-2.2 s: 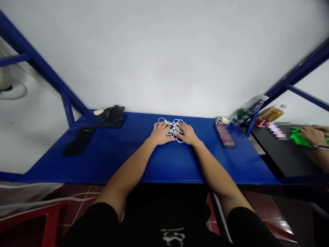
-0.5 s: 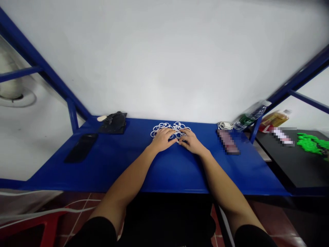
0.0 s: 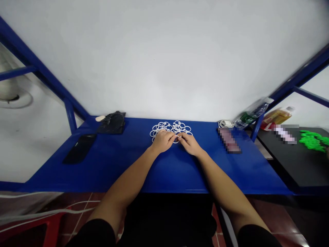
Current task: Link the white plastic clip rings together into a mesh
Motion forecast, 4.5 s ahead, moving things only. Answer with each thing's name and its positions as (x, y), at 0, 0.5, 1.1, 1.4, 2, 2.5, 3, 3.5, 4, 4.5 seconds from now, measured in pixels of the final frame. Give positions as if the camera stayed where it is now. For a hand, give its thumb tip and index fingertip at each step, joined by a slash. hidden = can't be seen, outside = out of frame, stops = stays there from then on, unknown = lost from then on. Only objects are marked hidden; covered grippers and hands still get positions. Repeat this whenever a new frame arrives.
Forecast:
white plastic clip ring: (176, 140) (179, 138) (178, 152) (177, 156) (179, 162) stops
white plastic clip ring: hidden hidden hidden hidden (180, 143) (179, 144) (179, 142) (176, 149) (173, 159) (173, 159)
white plastic clip ring: hidden hidden hidden hidden hidden hidden hidden (183, 136) (179, 139) (178, 142)
left hand: (175, 135)/(174, 140) (177, 139)/(176, 141) (183, 153)/(176, 153) (183, 153)/(176, 151) (178, 140)/(176, 144) (179, 141)/(176, 145) (179, 143)/(176, 146) (182, 153)/(177, 149) (183, 153)/(179, 150) (177, 139)/(176, 140)
right hand: (179, 138)/(175, 139) (182, 138)/(178, 140) (189, 138)/(185, 136) (193, 135)/(189, 129) (180, 139)/(179, 138) (180, 141)/(181, 139) (182, 142)/(180, 141) (187, 138)/(181, 134) (184, 141)/(178, 137) (179, 139)/(178, 139)

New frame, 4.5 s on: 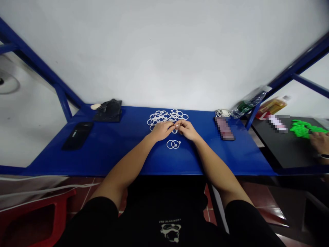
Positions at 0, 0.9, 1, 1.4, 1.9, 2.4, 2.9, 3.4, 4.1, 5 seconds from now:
white plastic clip ring: (175, 130) (175, 141) (170, 142) stops
white plastic clip ring: hidden hidden (181, 122) (181, 121) (174, 129) (175, 129) (176, 131) (175, 138) stops
white plastic clip ring: hidden hidden hidden hidden (185, 116) (185, 116) (185, 116) (185, 117) (185, 121) (182, 124)
left hand: (174, 126)/(173, 128) (178, 135)/(172, 136) (178, 135)/(174, 137) (176, 130)/(177, 128) (172, 126)/(172, 130) (174, 128)/(173, 131) (176, 129)/(173, 133) (179, 137)/(174, 137) (165, 129)/(163, 126) (164, 125)/(163, 122)
right hand: (176, 126)/(175, 126) (184, 125)/(180, 119) (182, 125)/(178, 120) (182, 123)/(179, 117) (177, 126)/(170, 123) (179, 128)/(175, 127) (179, 129)/(177, 129) (185, 122)/(183, 115) (186, 120)/(183, 120) (183, 123)/(180, 126)

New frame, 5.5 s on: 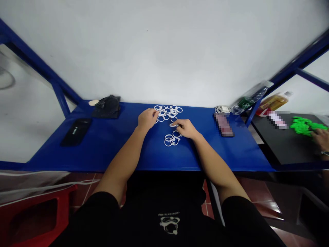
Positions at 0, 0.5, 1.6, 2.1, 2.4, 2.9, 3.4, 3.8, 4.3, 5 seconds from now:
white plastic clip ring: hidden hidden (180, 122) (179, 121) (180, 121) (179, 118) (178, 120) (173, 127) (172, 126) hidden
white plastic clip ring: hidden hidden (163, 114) (166, 116) (165, 114) (165, 112) (167, 115) (166, 118) (168, 121) (174, 129)
left hand: (158, 112)/(157, 114) (156, 117)/(155, 118) (163, 114)/(165, 109) (164, 114)/(167, 113) (164, 112)/(165, 111) (164, 112)/(166, 109) (164, 115)/(168, 113) (162, 117)/(167, 116) (164, 122)/(169, 124) (172, 130)/(174, 132)
right hand: (178, 127)/(172, 126) (179, 122)/(174, 120) (180, 123)/(177, 120) (181, 120)/(180, 118) (180, 120)/(176, 118) (180, 119)/(175, 118) (182, 121)/(177, 123) (177, 128)/(172, 127) (176, 123)/(170, 116) (176, 124)/(178, 115)

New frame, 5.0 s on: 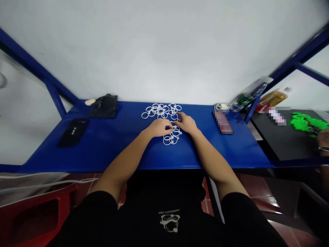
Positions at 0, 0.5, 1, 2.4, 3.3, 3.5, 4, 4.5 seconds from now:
white plastic clip ring: (175, 117) (177, 120) (172, 122) (168, 129) hidden hidden hidden hidden
left hand: (170, 129)/(172, 130) (173, 130)/(176, 123) (170, 121)/(173, 121) (169, 122)/(171, 119) (170, 122)/(171, 121) (171, 122)/(172, 120) (168, 120)/(171, 118) (166, 121)/(170, 121)
right hand: (174, 122)/(176, 113) (180, 120)/(178, 120) (175, 123)/(172, 123) (178, 122)/(174, 115) (178, 117)/(175, 112) (177, 120)/(172, 112) (176, 121)/(175, 112) (176, 121)/(177, 117)

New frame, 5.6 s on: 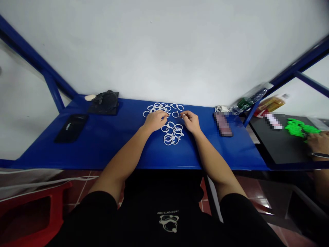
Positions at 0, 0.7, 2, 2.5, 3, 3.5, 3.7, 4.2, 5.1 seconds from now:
white plastic clip ring: (175, 115) (175, 115) (183, 122) (184, 115) (185, 114) (176, 119) (176, 121) hidden hidden
white plastic clip ring: (183, 116) (180, 119) (188, 130) (188, 130) (188, 130) hidden hidden hidden hidden
white plastic clip ring: hidden hidden (162, 112) (166, 114) (167, 113) (167, 115) (167, 116) (171, 125) hidden
left hand: (165, 117)/(168, 117) (151, 113)/(151, 110) (165, 111)/(163, 110) (166, 112)/(169, 109) (164, 113)/(170, 111) (164, 116)/(169, 118) (164, 117)/(169, 119) (170, 122)/(174, 122) (160, 116)/(161, 113)
right hand: (183, 115)/(180, 115) (184, 118)/(179, 115) (184, 120)/(184, 118) (187, 113)/(186, 110) (188, 113)/(185, 112) (180, 121)/(176, 117) (180, 119)/(176, 116) (179, 117)/(177, 113) (178, 121)/(174, 112)

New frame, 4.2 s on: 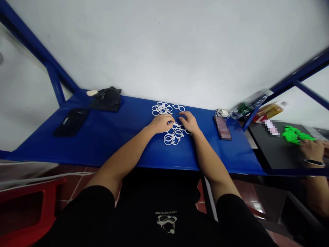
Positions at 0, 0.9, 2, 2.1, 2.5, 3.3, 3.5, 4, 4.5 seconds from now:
white plastic clip ring: hidden (161, 113) (161, 110) (161, 110) (162, 110) (166, 114) (170, 115) (174, 124) (175, 125)
white plastic clip ring: hidden hidden hidden hidden hidden hidden hidden (174, 114) (184, 113)
left hand: (172, 122)/(175, 122) (162, 116)/(162, 113) (161, 109)/(163, 109) (162, 109)/(163, 108) (162, 108)/(163, 107) (163, 113)/(167, 112) (168, 116)/(172, 115) (173, 124)/(178, 125) (171, 124)/(176, 128)
right hand: (180, 118)/(178, 113) (179, 121)/(176, 112) (183, 118)/(179, 116) (182, 118)/(178, 117) (185, 119)/(180, 121) (182, 119)/(180, 113) (179, 117)/(177, 113) (175, 112)/(175, 113) (187, 109)/(185, 110)

